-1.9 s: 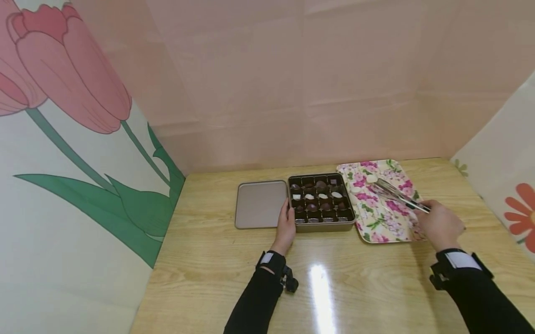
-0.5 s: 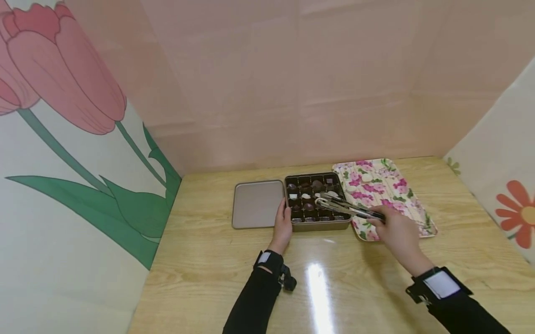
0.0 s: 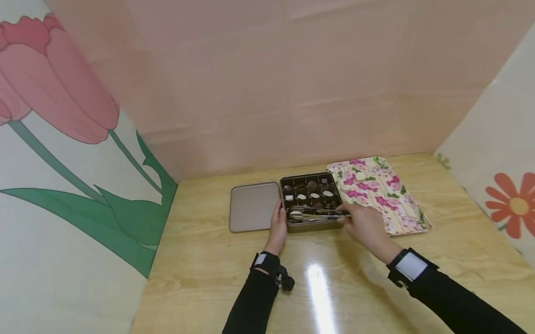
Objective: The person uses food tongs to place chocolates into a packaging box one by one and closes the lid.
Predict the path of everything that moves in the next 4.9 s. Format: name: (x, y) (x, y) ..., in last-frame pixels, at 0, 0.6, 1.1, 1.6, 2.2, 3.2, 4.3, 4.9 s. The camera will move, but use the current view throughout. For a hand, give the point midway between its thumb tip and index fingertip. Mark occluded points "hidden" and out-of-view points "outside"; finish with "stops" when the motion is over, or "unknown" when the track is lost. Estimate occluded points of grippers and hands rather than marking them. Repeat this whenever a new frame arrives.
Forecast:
metal food tongs: (320, 214) (315, 214) (312, 212) (314, 213) (359, 188) (370, 192) (365, 191) (371, 191)
right hand: (352, 215) (345, 210) (343, 205) (345, 207) (391, 196) (399, 200) (394, 198) (400, 199)

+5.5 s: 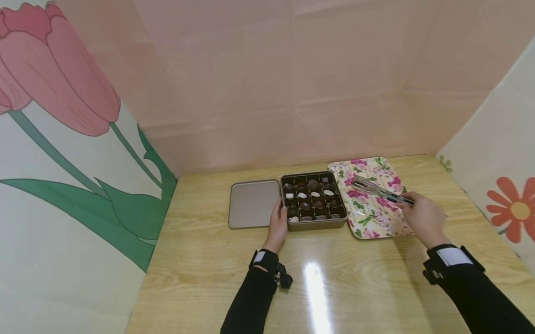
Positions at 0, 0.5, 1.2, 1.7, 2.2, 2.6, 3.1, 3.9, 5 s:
metal food tongs: (383, 192) (374, 199) (336, 211) (330, 213) (330, 212) (334, 211) (369, 197) (380, 206) (369, 195)
white chocolate: (356, 182) (345, 189) (309, 207) (306, 213) (306, 218) stops
right hand: (415, 201) (405, 205) (369, 214) (361, 213) (362, 212) (368, 213) (401, 205) (411, 214) (399, 203)

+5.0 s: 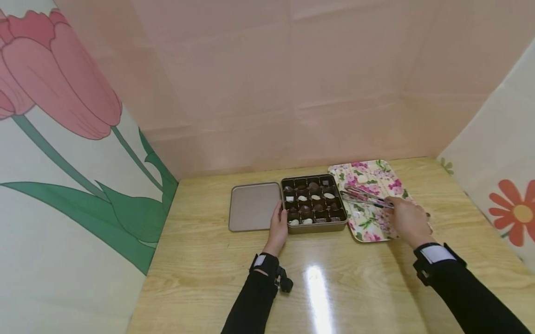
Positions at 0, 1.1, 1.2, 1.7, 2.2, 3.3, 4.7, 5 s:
metal food tongs: (369, 198) (378, 198) (380, 199) (371, 206) (353, 215) (348, 213) (377, 192) (384, 187)
round white chocolate: (345, 196) (350, 193) (352, 192) (340, 197) (323, 210) (322, 218) stops
right hand: (399, 206) (411, 207) (414, 207) (404, 212) (387, 219) (380, 214) (410, 200) (413, 198)

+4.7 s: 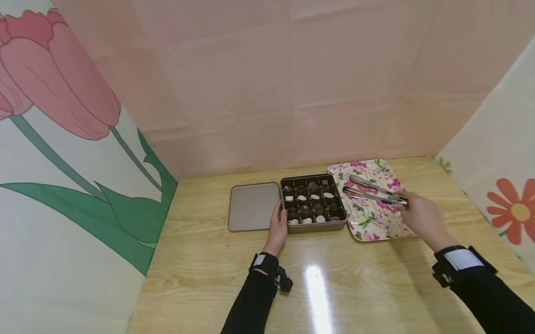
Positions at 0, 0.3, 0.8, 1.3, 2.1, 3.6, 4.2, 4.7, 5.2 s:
metal food tongs: (376, 191) (383, 186) (381, 185) (381, 184) (384, 191) (362, 214) (359, 211) (359, 211) (381, 199)
small white chocolate: hidden hidden hidden (359, 174) (357, 181) (334, 210) (334, 215) stops
right hand: (409, 199) (411, 197) (409, 196) (410, 195) (416, 202) (395, 219) (394, 214) (394, 214) (416, 208)

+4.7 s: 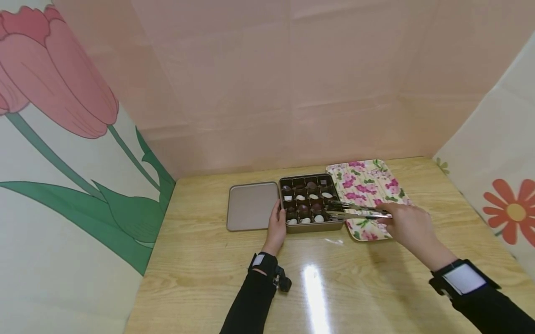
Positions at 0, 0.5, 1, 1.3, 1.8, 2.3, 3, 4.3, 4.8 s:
metal food tongs: (358, 211) (380, 199) (404, 205) (400, 203) (396, 201) (397, 201) (397, 204) (402, 209) (402, 209)
square metal box lid: (252, 206) (252, 206) (252, 206) (252, 206) (252, 206) (252, 206) (253, 205) (258, 183) (289, 177)
right hand: (392, 214) (414, 208) (435, 214) (431, 213) (430, 213) (428, 212) (417, 212) (367, 201) (336, 184)

